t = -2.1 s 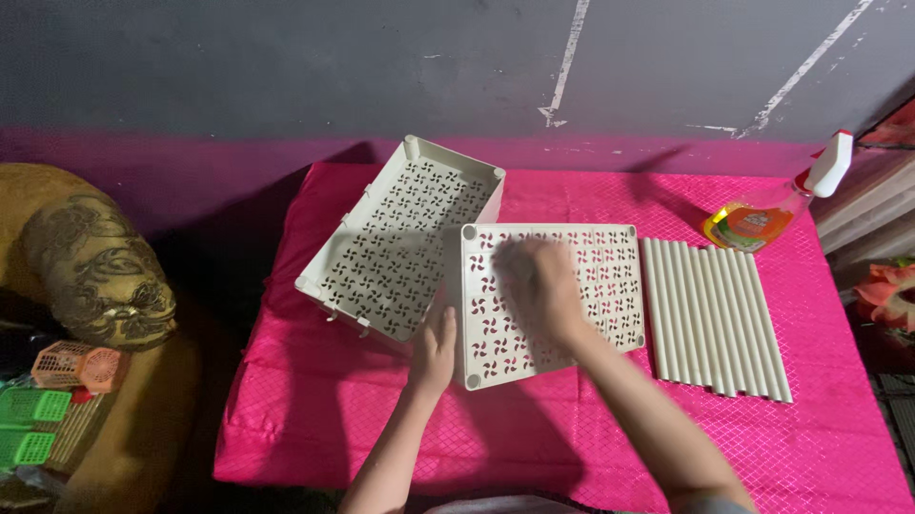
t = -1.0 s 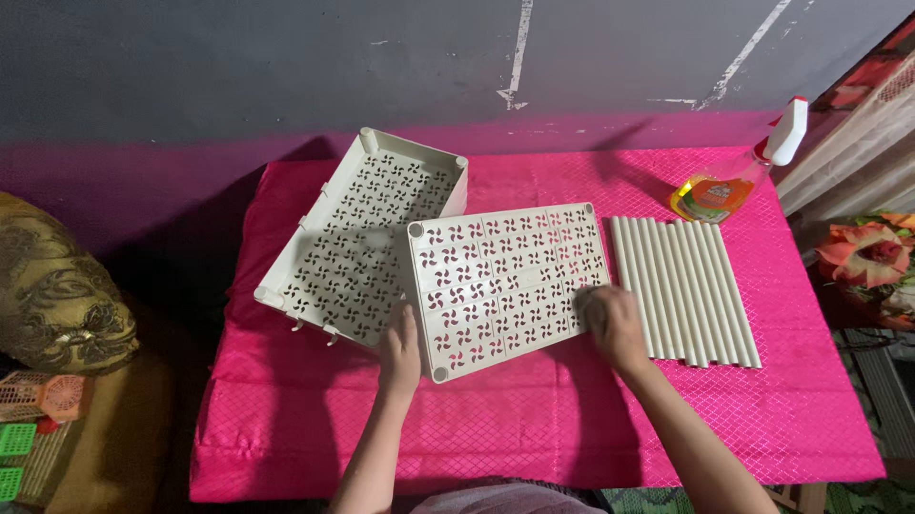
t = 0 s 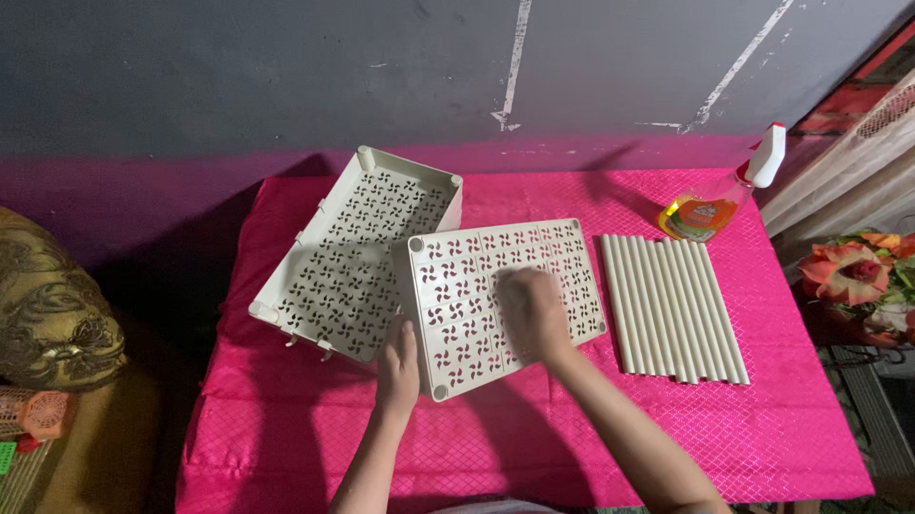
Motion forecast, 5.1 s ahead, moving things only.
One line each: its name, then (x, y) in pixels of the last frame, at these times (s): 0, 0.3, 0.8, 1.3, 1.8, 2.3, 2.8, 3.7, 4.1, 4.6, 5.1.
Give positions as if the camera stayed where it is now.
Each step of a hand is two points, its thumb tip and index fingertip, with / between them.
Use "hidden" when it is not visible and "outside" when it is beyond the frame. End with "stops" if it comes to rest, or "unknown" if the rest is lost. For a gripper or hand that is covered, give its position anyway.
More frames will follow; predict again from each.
white perforated plastic tray: (505, 303) (500, 304) (503, 306) (555, 316) (543, 296) (537, 281) (516, 267) (540, 287) (540, 297) stops
dark scrubbing cloth: (509, 284) (559, 242) (607, 273) (648, 312) (610, 347) (595, 357) (563, 322) (467, 351) (540, 318) (550, 321) (475, 341)
left hand: (407, 326)/(417, 312) (405, 328)/(416, 313) (403, 333)/(413, 317) (505, 410)/(475, 387) (469, 359)/(451, 337) (466, 331)/(449, 310) (452, 328)/(412, 298) (450, 347)/(431, 325) (447, 343)/(436, 322) (443, 342)/(431, 321) (438, 336)/(427, 313)
right hand: (519, 283)/(524, 275) (560, 242)/(566, 232) (606, 268)/(613, 265) (653, 263)/(631, 272) (597, 303)/(591, 323) (592, 313)/(579, 321) (559, 317)/(566, 303) (475, 371)/(462, 358) (543, 324)/(538, 306) (557, 321)/(544, 300) (484, 355)/(473, 346)

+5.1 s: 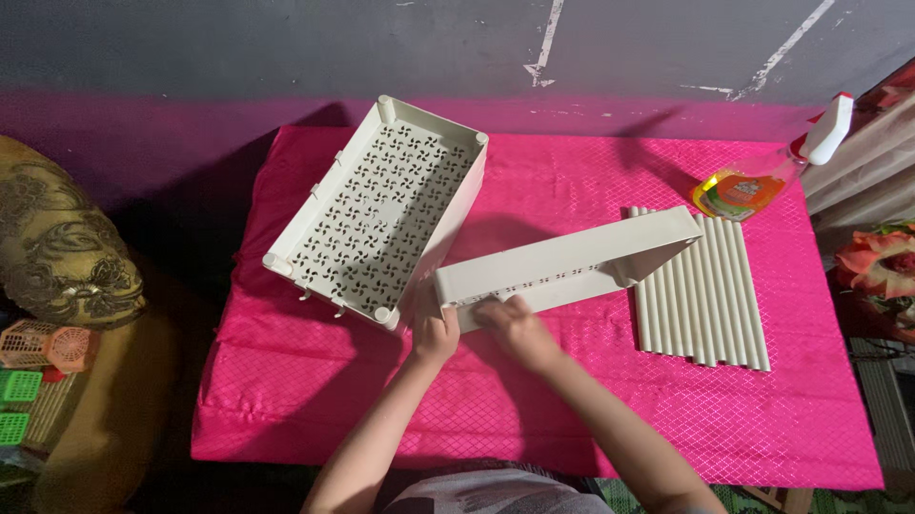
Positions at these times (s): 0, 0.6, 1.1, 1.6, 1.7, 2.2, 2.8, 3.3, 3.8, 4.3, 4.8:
white perforated plastic tray: (563, 271) (563, 264) (564, 273) (555, 270) (549, 262) (557, 274) (561, 268) (562, 271) (547, 271) (542, 234) (560, 229)
dark scrubbing cloth: (486, 308) (478, 319) (563, 292) (544, 295) (594, 280) (542, 298) (484, 325) (474, 321) (651, 272) (625, 264) (601, 287)
left hand: (449, 301)/(439, 276) (451, 298)/(440, 275) (451, 298)/(436, 275) (446, 289)/(429, 266) (443, 289)/(433, 268) (445, 290)/(438, 273) (446, 292)/(437, 272) (446, 293)/(437, 272) (451, 277)/(436, 254) (516, 221)/(489, 161) (481, 214)/(458, 175)
right hand: (494, 324)/(484, 313) (489, 338)/(474, 322) (567, 297)/(556, 278) (545, 307)/(538, 298) (590, 289)/(581, 277) (547, 315)/(538, 301) (494, 342)/(479, 329) (473, 343)/(463, 332) (634, 266)/(661, 241) (622, 244)/(642, 240) (585, 277)/(605, 269)

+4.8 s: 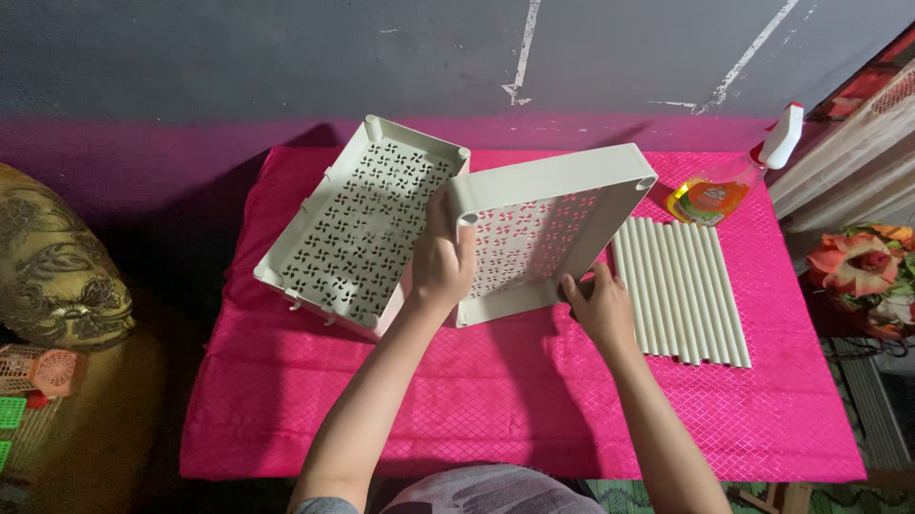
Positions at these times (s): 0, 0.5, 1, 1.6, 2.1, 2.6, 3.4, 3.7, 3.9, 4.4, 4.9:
white perforated plastic tray: (540, 234) (535, 227) (536, 221) (541, 228) (542, 229) (544, 226) (553, 227) (553, 231) (552, 232) (553, 241) (614, 216)
dark scrubbing cloth: (583, 290) (465, 313) hidden hidden (533, 284) (532, 284) (487, 296) (551, 283) (511, 304) (613, 293) (604, 312)
left hand: (465, 220)/(443, 185) (463, 218)/(437, 184) (469, 226)/(439, 185) (466, 223)/(442, 191) (469, 222)/(444, 185) (473, 220)/(447, 182) (482, 222)/(461, 183) (482, 222)/(459, 181) (482, 224)/(461, 182) (479, 217)/(464, 178) (507, 252)/(467, 195)
right hand: (567, 281)/(586, 273) (463, 315)/(462, 303) (468, 310)/(465, 302) (471, 312)/(472, 305) (530, 290)/(532, 285) (534, 286)/(532, 282) (482, 311)/(480, 302) (543, 288)/(547, 292) (509, 310)/(511, 302) (592, 278)/(622, 256) (611, 268)/(601, 277)

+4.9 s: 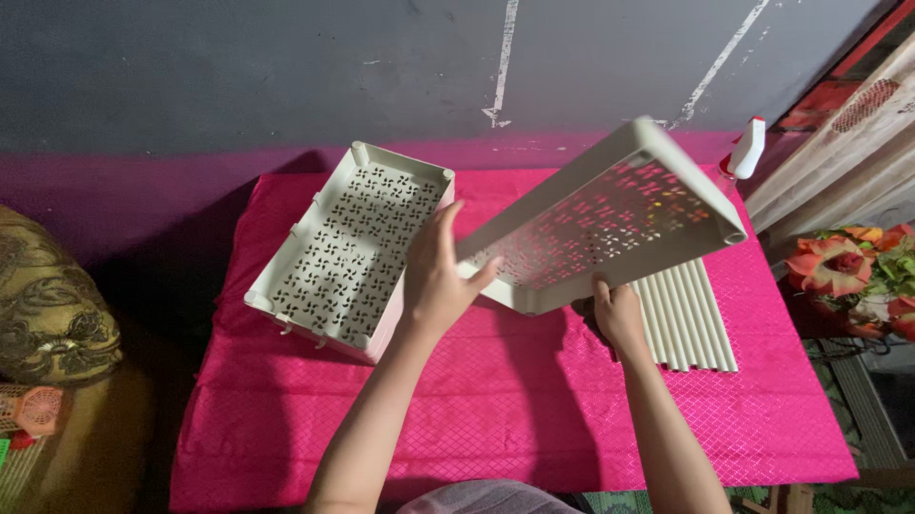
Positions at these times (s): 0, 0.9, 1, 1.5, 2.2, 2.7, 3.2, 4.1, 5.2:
white perforated plastic tray: (598, 223) (516, 252) (513, 249) (522, 253) (520, 261) (521, 266) (518, 263) (526, 264) (522, 275)
dark scrubbing cloth: (592, 317) (544, 338) (537, 319) (483, 308) (530, 281) (469, 319) (456, 314) hidden (559, 290)
left hand: (495, 259)/(454, 205) (447, 280)/(420, 250) (445, 280)/(415, 253) (453, 295)/(426, 266) (447, 297)/(427, 270) (447, 301)/(424, 270) (433, 290)/(417, 261) (438, 292)/(420, 261) (431, 294)/(417, 264)
right hand: (597, 273)/(588, 283) (538, 300)/(531, 314) (540, 299)/(537, 300) (499, 327)/(485, 309) (537, 294)/(526, 282) (486, 340)/(470, 327) (466, 332)/(455, 320) (439, 331)/(440, 319) (557, 297)/(551, 290)

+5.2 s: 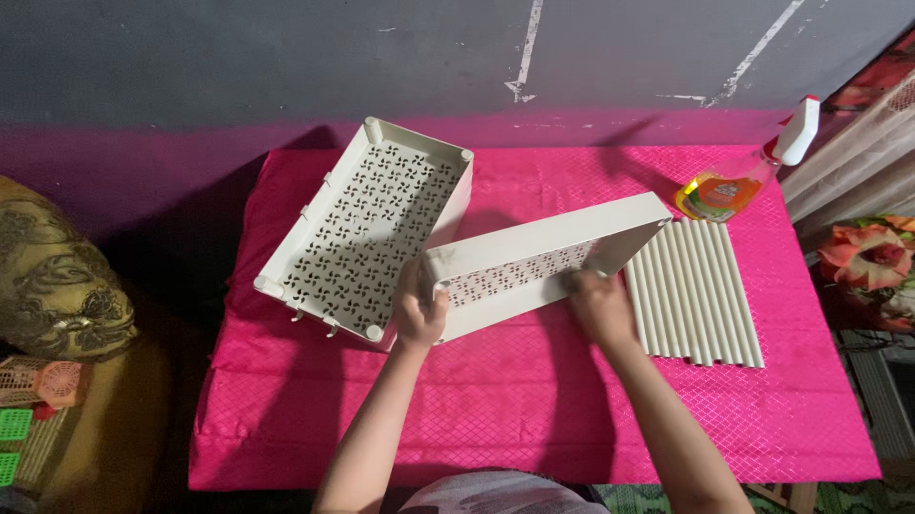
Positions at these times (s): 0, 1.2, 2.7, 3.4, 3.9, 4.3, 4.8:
white perforated plastic tray: (540, 268) (535, 271) (525, 246) (529, 288) stops
dark scrubbing cloth: (576, 281) (590, 270) (565, 290) (581, 267) (513, 275) (461, 279) (460, 268)
left hand: (445, 286)/(430, 254) (442, 286)/(426, 257) (485, 191)/(462, 159) (443, 261)/(430, 251) (437, 274)/(427, 256) (440, 278)/(419, 256) (445, 285)/(426, 262)
right hand: (573, 288)/(568, 281) (590, 287)/(584, 270) (587, 287)/(578, 271) (583, 270)/(582, 249) (533, 285)/(517, 268) (474, 306)/(461, 287) (464, 302)/(458, 277)

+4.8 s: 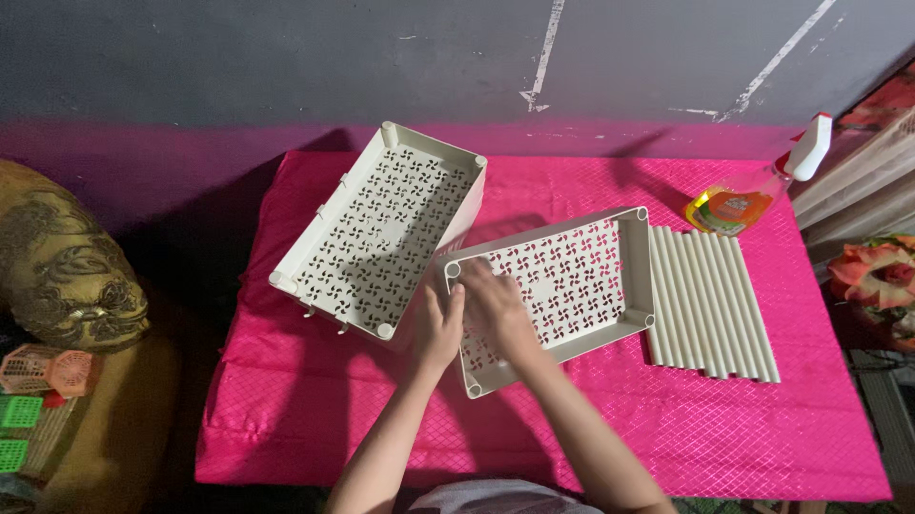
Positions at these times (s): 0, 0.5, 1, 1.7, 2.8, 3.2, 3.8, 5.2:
dark scrubbing cloth: (475, 271) (477, 284) (526, 263) (482, 304) (467, 348) (557, 326) (570, 320) (520, 291)
right hand: (478, 305)/(473, 280) (485, 313)/(477, 292) (531, 290)/(524, 269) (497, 332)/(485, 313) (489, 370)/(463, 355) (571, 345)/(550, 331) (587, 327)/(564, 319) (531, 298)/(522, 290)

